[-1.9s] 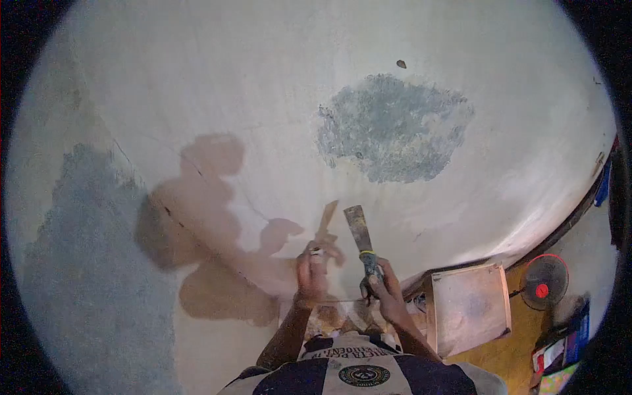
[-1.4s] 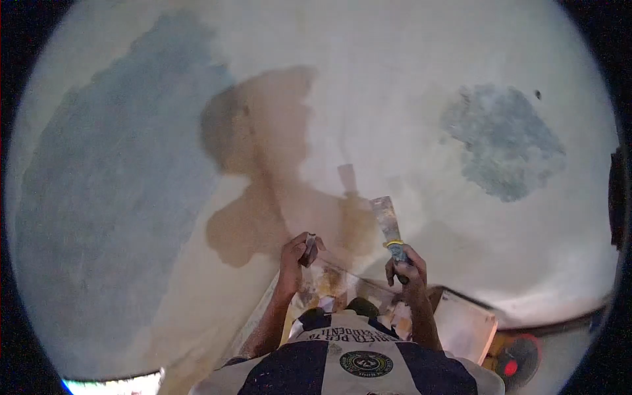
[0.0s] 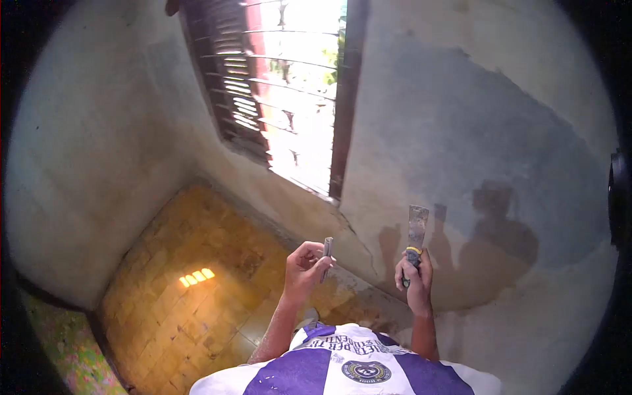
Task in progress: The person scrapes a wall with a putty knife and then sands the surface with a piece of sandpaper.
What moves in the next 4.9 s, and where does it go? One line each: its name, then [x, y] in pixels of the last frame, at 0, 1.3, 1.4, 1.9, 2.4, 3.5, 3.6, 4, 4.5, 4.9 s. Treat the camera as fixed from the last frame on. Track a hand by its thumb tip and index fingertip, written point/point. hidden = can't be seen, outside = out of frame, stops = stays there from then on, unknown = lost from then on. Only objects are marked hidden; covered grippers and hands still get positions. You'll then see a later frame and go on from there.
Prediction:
putty knife with dark and yellow handle: [414, 248] [178, 141] [174, 140] [157, 131] [141, 124] [141, 94] [141, 92] [151, 84] [153, 79] [159, 78]
folded piece of sandpaper: [327, 258] [156, 176] [154, 174] [143, 158] [125, 144] [127, 106] [127, 104] [135, 100] [148, 95] [153, 95]
left hand: [328, 257]/[327, 251] [152, 174]/[151, 173] [151, 173]/[148, 172] [141, 158]/[138, 156] [124, 143]/[124, 143] [127, 107]/[126, 109] [128, 104]/[127, 106] [135, 98]/[135, 99] [147, 95]/[149, 94] [152, 95]/[155, 94]
right hand: [406, 261]/[406, 255] [176, 148]/[179, 147] [172, 147]/[175, 145] [154, 137]/[158, 135] [139, 129]/[141, 128] [138, 97]/[140, 97] [138, 96]/[141, 96] [146, 91]/[150, 88] [148, 84]/[154, 80] [155, 83]/[160, 78]

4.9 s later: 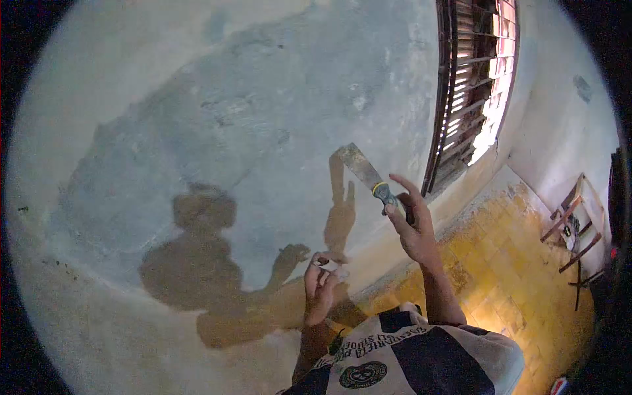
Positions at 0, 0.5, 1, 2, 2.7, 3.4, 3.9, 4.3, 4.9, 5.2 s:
putty knife with dark and yellow handle: [378, 185] [389, 139] [384, 141] [395, 140] [397, 131] [396, 146] [386, 136] [383, 147] [391, 176] [411, 168]
folded piece of sandpaper: [331, 267] [366, 226] [401, 185] [407, 137] [412, 124] [409, 142] [411, 125] [408, 141] [384, 174] [410, 172]
left hand: [339, 267]/[335, 258] [377, 230]/[369, 223] [407, 186]/[404, 171] [411, 142]/[403, 136] [420, 140]/[412, 130] [414, 146]/[407, 141] [413, 136]/[404, 130] [410, 147]/[403, 141] [385, 182]/[379, 174] [414, 181]/[412, 166]
right hand: [387, 205]/[392, 180] [400, 156]/[400, 144] [398, 154]/[394, 141] [408, 161]/[405, 150] [406, 155]/[403, 143] [403, 173]/[407, 157] [396, 168]/[400, 140] [392, 181]/[395, 150] [398, 203]/[403, 182] [421, 192]/[425, 172]

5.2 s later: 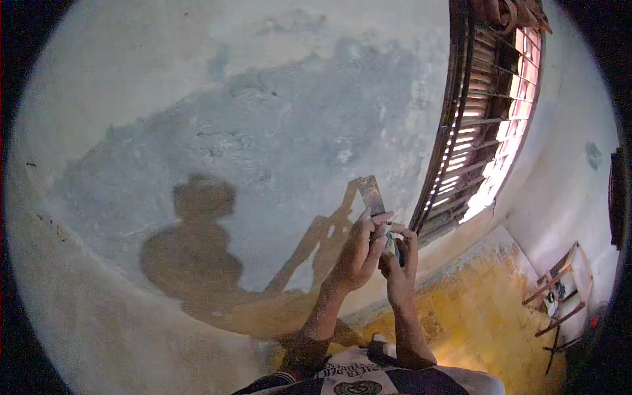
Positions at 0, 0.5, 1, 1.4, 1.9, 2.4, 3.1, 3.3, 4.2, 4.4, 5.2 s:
putty knife with dark and yellow handle: [381, 224] [439, 199] [444, 181] [430, 182] [426, 180] [448, 190] [474, 180] [481, 152] [495, 150] [451, 156] [467, 172]
folded piece of sandpaper: [379, 228] [438, 184] [453, 166] [445, 168] [445, 172] [434, 172] [437, 206] [446, 208] [454, 200] [449, 200] [445, 205]
left hand: [380, 237]/[382, 222] [439, 188]/[434, 185] [455, 170]/[450, 164] [446, 173]/[440, 165] [445, 174]/[440, 169] [433, 176]/[431, 176] [443, 202]/[434, 197] [451, 205]/[442, 199] [458, 200]/[451, 182] [453, 205]/[447, 192] [449, 203]/[445, 194]
right hand: [385, 248]/[394, 230] [450, 212]/[445, 200] [454, 197]/[449, 192] [442, 196]/[440, 194] [438, 200]/[436, 199] [464, 195]/[456, 191] [492, 166]/[488, 172] [490, 152]/[493, 148] [521, 158]/[506, 158] [449, 151]/[449, 156] [464, 178]/[464, 179]

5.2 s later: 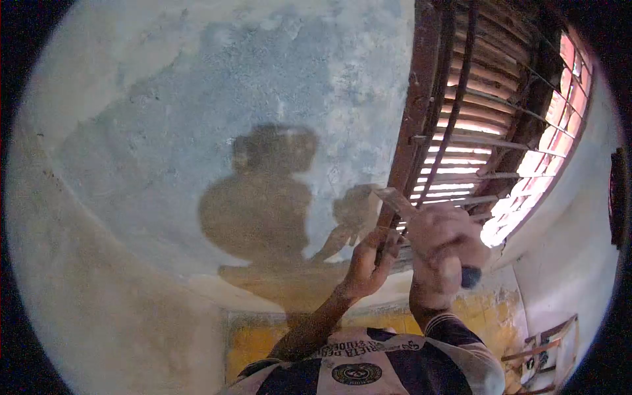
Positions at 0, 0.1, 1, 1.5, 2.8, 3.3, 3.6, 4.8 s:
putty knife with dark and yellow handle: [415, 217] [402, 215] [407, 203] [423, 211] [406, 214] [396, 234] [381, 234] [202, 275]
folded piece of sandpaper: [387, 247] [382, 249] [382, 250] [384, 249] [368, 249] [372, 246] [356, 256] [187, 257]
left hand: [393, 246]/[393, 232] [392, 250]/[391, 238] [393, 247]/[386, 246] [395, 247]/[389, 244] [357, 244]/[368, 250] [379, 251]/[367, 251] [361, 255]/[355, 251] [186, 255]/[186, 254]
right hand: [401, 226]/[409, 225] [386, 219]/[393, 221] [394, 204]/[399, 206] [399, 185]/[399, 195] [384, 205]/[385, 209] [392, 229]/[398, 228] [444, 219]/[427, 218] [208, 290]/[211, 270]

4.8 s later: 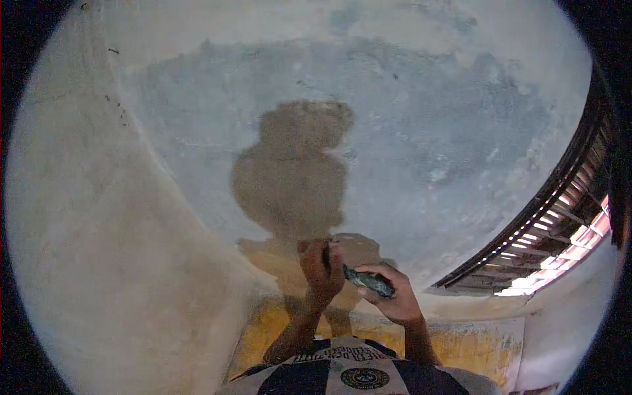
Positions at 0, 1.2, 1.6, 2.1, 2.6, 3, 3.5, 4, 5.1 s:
putty knife with dark and yellow handle: [351, 274] [309, 280] [305, 299] [272, 283] [188, 226] [167, 171] [163, 155] [169, 155] [155, 139]
folded piece of sandpaper: [331, 250] [256, 283] [268, 311] [234, 278] [173, 232] [162, 163] [162, 140] [171, 140] [148, 118]
left hand: [334, 248]/[328, 246] [252, 276]/[258, 277] [269, 310]/[267, 309] [233, 281]/[241, 278] [172, 234]/[186, 224] [158, 167]/[170, 160] [156, 145]/[168, 138] [163, 147]/[176, 140] [141, 123]/[156, 122]
right hand: [360, 292]/[362, 270] [323, 302]/[321, 295] [321, 319]/[317, 313] [277, 301]/[282, 294] [193, 244]/[202, 223] [169, 187]/[180, 169] [162, 167]/[176, 152] [165, 170]/[177, 157] [164, 157]/[170, 143]

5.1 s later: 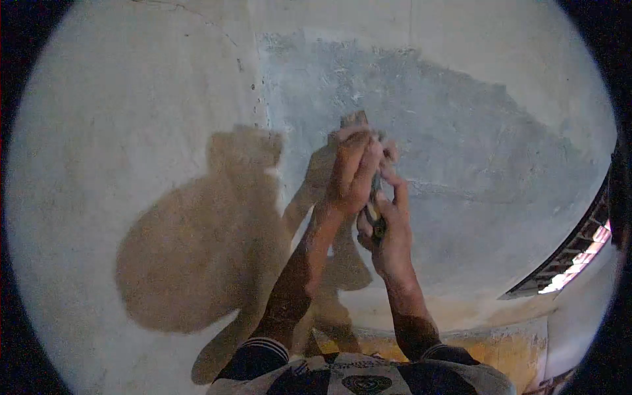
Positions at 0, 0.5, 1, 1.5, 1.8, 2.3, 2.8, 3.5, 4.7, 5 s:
putty knife with dark and yellow handle: [370, 173] [351, 191] [317, 171] [304, 185] [312, 228] [331, 266] [432, 250] [483, 230] [477, 228] [471, 231]
folded piece of sandpaper: [378, 138] [355, 163] [310, 142] [305, 157] [303, 207] [324, 248] [445, 236] [498, 216] [492, 218] [482, 220]
left hand: [375, 143]/[381, 147] [353, 167]/[355, 162] [308, 149]/[319, 149] [298, 166]/[302, 164] [303, 211]/[307, 207] [327, 253]/[333, 252] [445, 240]/[445, 237] [497, 223]/[496, 218] [493, 220]/[489, 215] [486, 224]/[481, 221]
right hand: [381, 202]/[380, 181] [361, 210]/[358, 189] [325, 194]/[324, 171] [309, 206]/[307, 188] [316, 245]/[315, 228] [339, 278]/[339, 266] [436, 266]/[436, 256] [489, 249]/[487, 238] [482, 241]/[473, 234] [479, 245]/[464, 239]

